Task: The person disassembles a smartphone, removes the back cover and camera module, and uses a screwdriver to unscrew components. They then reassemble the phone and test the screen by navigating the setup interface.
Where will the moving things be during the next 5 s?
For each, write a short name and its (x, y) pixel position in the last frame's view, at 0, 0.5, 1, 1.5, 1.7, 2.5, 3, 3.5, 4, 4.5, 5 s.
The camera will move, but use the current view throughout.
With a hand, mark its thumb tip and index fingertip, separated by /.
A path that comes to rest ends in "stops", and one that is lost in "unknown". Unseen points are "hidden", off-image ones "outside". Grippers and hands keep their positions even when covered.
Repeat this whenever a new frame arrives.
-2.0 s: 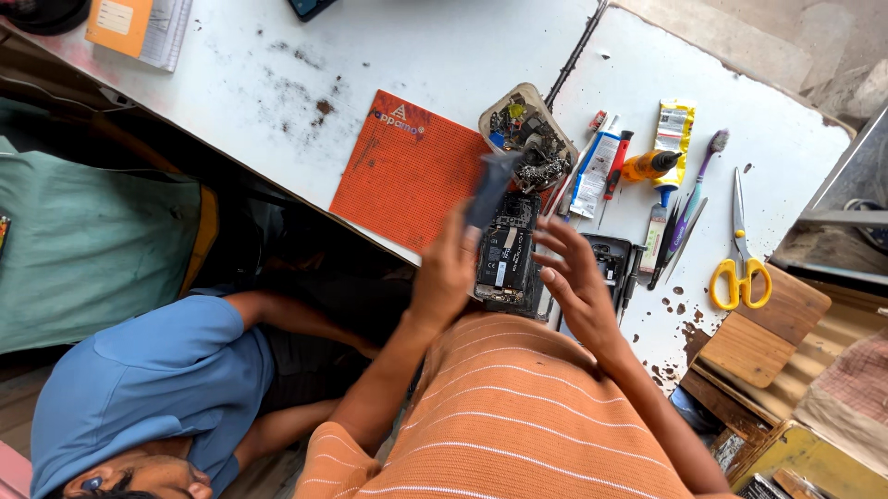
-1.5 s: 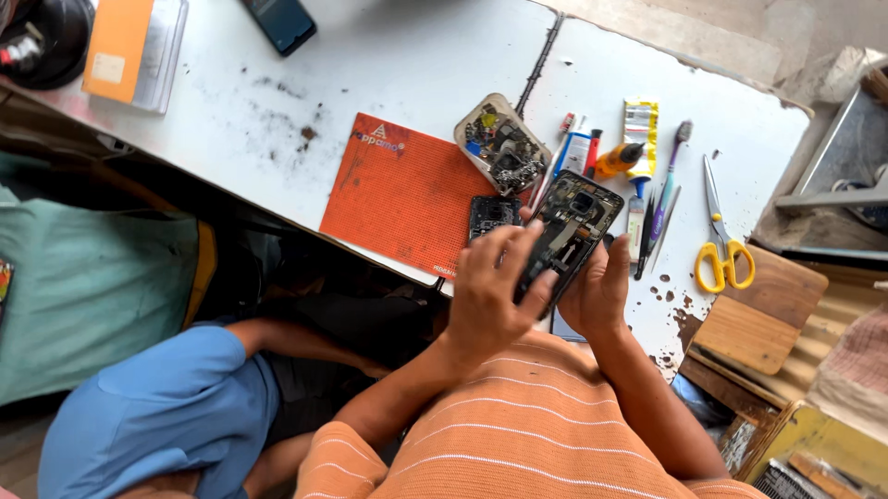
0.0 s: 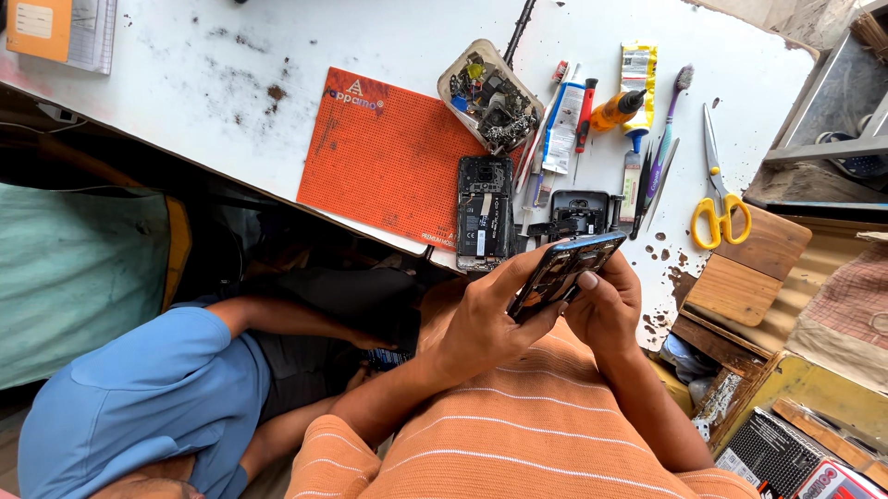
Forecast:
opened smartphone: (563, 276) (548, 276) (531, 277) (529, 281) (531, 279) (484, 299) (471, 304) (478, 301) stops
black motherboard cover plate: (576, 225) (576, 225) (576, 225) (576, 225) (576, 225) (576, 225) (576, 225) (575, 238) (573, 254) (593, 253) (614, 255)
left hand: (560, 310)/(556, 243) (551, 288)/(537, 230) (542, 271)/(524, 240) (542, 273)/(521, 245) (541, 269)/(523, 235) (471, 251)/(473, 218) (425, 245)/(452, 237) (428, 235)/(464, 228) (432, 235)/(467, 229) stops
right hand: (590, 276)/(579, 250) (572, 268)/(563, 246) (554, 270)/(545, 250) (548, 268)/(538, 255) (549, 268)/(539, 251) (512, 273)/(490, 249) (596, 232)/(600, 212) (585, 240)/(593, 196) (599, 245)/(599, 223) (624, 247)/(625, 224) (639, 250)/(636, 233)

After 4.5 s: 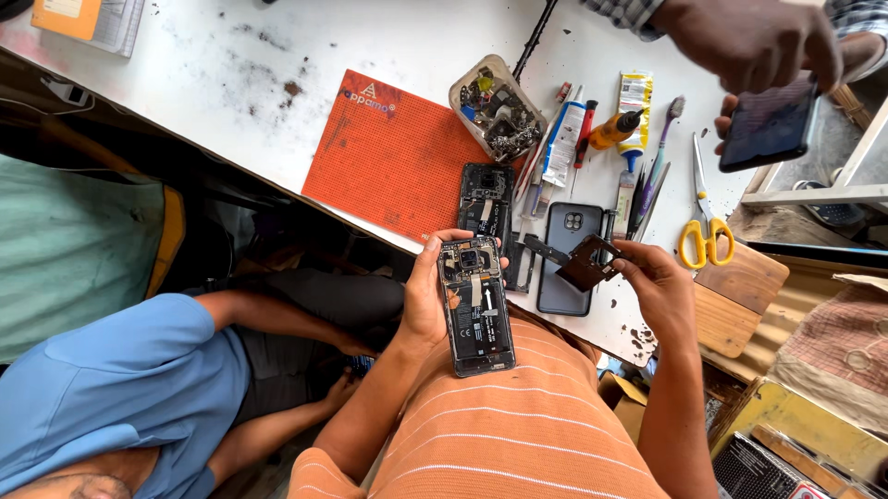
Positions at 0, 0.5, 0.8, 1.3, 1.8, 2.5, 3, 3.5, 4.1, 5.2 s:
opened smartphone: (476, 305) (474, 307) (506, 301) (531, 304) (533, 304) (527, 305) (522, 307) (528, 316) stops
black motherboard cover plate: (587, 262) (612, 263) (591, 297) (537, 284) (536, 274) (539, 269) (549, 265) (595, 277) (609, 284) (610, 285)
left hand: (433, 239)/(467, 236) (432, 239)/(468, 237) (472, 226)/(509, 231) (504, 234)/(546, 231) (525, 251)/(552, 239) (518, 245)/(545, 239) (510, 251)/(537, 243) (530, 256)/(546, 254) (527, 262)/(540, 255) (514, 262)/(531, 255)
right hand: (614, 265)/(616, 243) (628, 269)/(627, 252) (609, 278)/(603, 259) (565, 265)/(556, 249) (568, 262)/(562, 244) (554, 262)/(550, 243) (562, 263)/(559, 242) (563, 264)/(556, 256) (562, 268)/(553, 263) (561, 273)/(549, 263)

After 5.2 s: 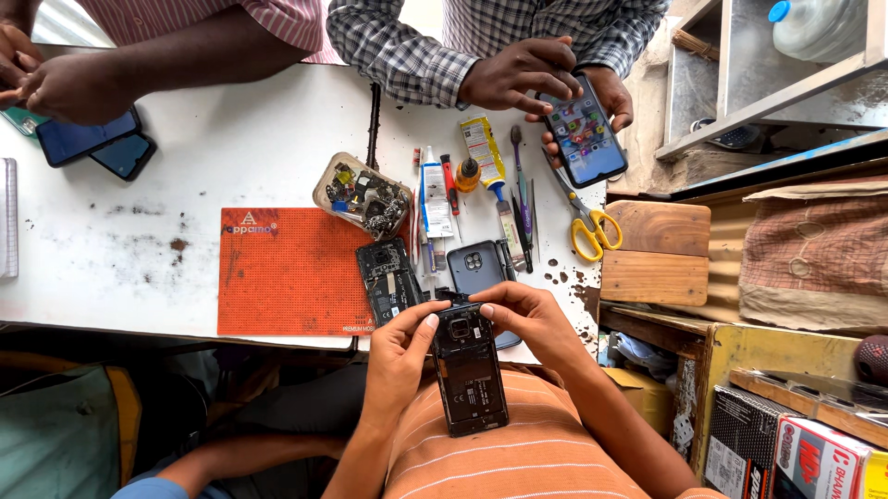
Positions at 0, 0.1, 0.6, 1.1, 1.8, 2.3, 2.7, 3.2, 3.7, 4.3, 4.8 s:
opened smartphone: (469, 369) (469, 368) (471, 368) (474, 364) (481, 362) (480, 365) (478, 366) (482, 363) (486, 361) (480, 366) (416, 399)
black motherboard cover plate: (465, 341) (465, 340) (467, 340) (469, 336) (476, 335) (477, 338) (474, 339) (479, 336) (481, 333) (475, 336) (401, 376)
left hand: (435, 319)/(450, 306) (435, 319)/(450, 306) (437, 320)/(452, 303) (440, 315)/(453, 301) (452, 337)/(460, 295) (452, 341)/(459, 301) (449, 355)/(453, 300) (450, 352)/(459, 296) (452, 349)/(461, 296) (451, 343)/(455, 303) (405, 376)/(388, 338)
right hand: (484, 310)/(473, 303) (486, 310)/(474, 302) (487, 308)/(477, 304) (497, 310)/(482, 295) (504, 310)/(493, 293) (504, 327)/(491, 295) (504, 331)/(490, 295) (510, 332)/(495, 293) (512, 331)/(498, 289) (502, 335)/(488, 293) (442, 352)/(426, 324)

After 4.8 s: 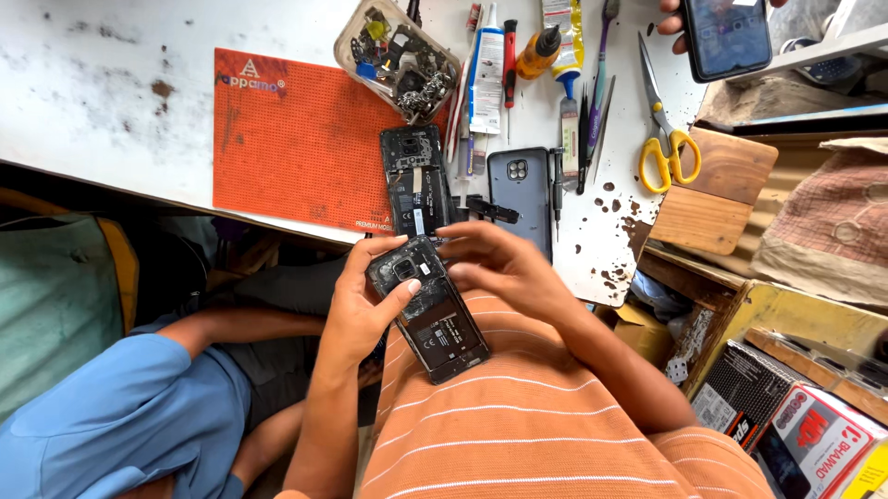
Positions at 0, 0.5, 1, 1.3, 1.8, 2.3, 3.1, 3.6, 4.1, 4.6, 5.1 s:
opened smartphone: (427, 309) (445, 297) (458, 287) (476, 281) (482, 280) (484, 277) (481, 281) (482, 282) (480, 284) (467, 290) (469, 290)
black motherboard cover plate: (415, 284) (433, 267) (449, 254) (472, 249) (477, 249) (479, 245) (478, 248) (479, 248) (478, 250) (469, 265) (471, 264)
black precision screwdriver: (556, 189) (560, 176) (581, 167) (558, 213) (524, 223) (496, 248) (492, 240) (489, 240) (495, 236) (553, 238) (532, 241)
left hand: (418, 284)/(405, 241) (442, 267)/(427, 228) (459, 257)/(443, 212) (480, 260)/(469, 207) (492, 254)/(481, 202) (488, 254)/(479, 202) (487, 256)/(478, 203) (490, 260)/(482, 206) (490, 262)/(481, 209) (471, 223)/(454, 222) (474, 219)/(456, 223)
right hand: (462, 265)/(449, 232) (562, 198)/(577, 164) (573, 191)/(579, 166) (552, 220)/(614, 197) (511, 221)/(571, 219) (515, 245)/(563, 242) (512, 251)/(561, 228) (510, 253)/(560, 229) (507, 235)/(551, 224) (570, 228)/(638, 241) (549, 229)/(618, 244)

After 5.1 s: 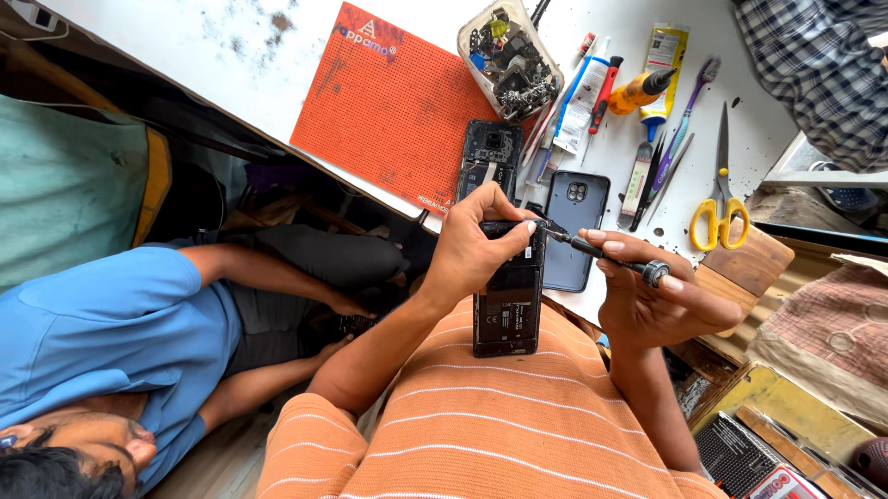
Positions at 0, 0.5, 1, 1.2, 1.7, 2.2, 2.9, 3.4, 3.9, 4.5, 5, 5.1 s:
black precision screwdriver: (601, 251) (597, 249) (585, 250) (586, 247) (584, 252) (587, 253) (652, 220) (599, 265) (596, 260) (578, 259) stops
left hand: (534, 223)/(515, 223) (535, 225)/(518, 224) (536, 226)/(519, 226) (537, 233)/(519, 224) (540, 243)/(520, 226) (541, 241)/(521, 224) (529, 267)/(522, 222) (531, 259)/(527, 218) (536, 260)/(533, 218) stops
right hand: (608, 249)/(674, 278) (596, 253)/(665, 275) (589, 266)/(645, 272) (583, 269)/(643, 271) (580, 268)/(632, 275) (590, 256)/(622, 259) (668, 214)/(716, 200) (592, 263)/(657, 279) (589, 258)/(653, 272) (572, 266)/(620, 272) (572, 276)/(626, 274) (577, 271)/(625, 266)

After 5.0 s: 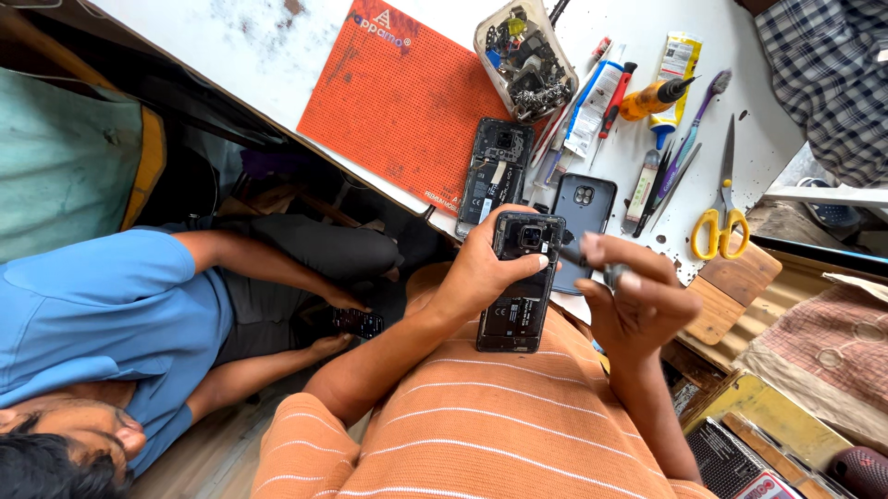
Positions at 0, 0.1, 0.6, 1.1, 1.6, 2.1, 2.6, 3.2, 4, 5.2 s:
black motherboard cover plate: (524, 249) (526, 249) (523, 251) (523, 251) (525, 251) (526, 250) (524, 253) (523, 251) (504, 247) (537, 249)
black precision screwdriver: (586, 262) (585, 266) (583, 267) (584, 263) (609, 246) (600, 252) (593, 250) (590, 250) (603, 267) (568, 268)
left hand: (543, 260)/(539, 221) (544, 260)/(541, 219) (542, 260)/(538, 219) (539, 261)/(537, 220) (544, 261)/(545, 218) (541, 260)/(542, 217) (542, 263)/(544, 219) (539, 262)/(540, 220) (503, 249)/(516, 212) (528, 260)/(544, 233)
right hand: (579, 279)/(635, 280) (584, 274)/(633, 272) (579, 271)/(617, 268) (580, 264)/(618, 266) (624, 245)/(669, 264) (597, 261)/(657, 266) (593, 264)/(651, 265) (586, 260)/(640, 256) (589, 265)/(596, 251) (545, 265)/(542, 250)

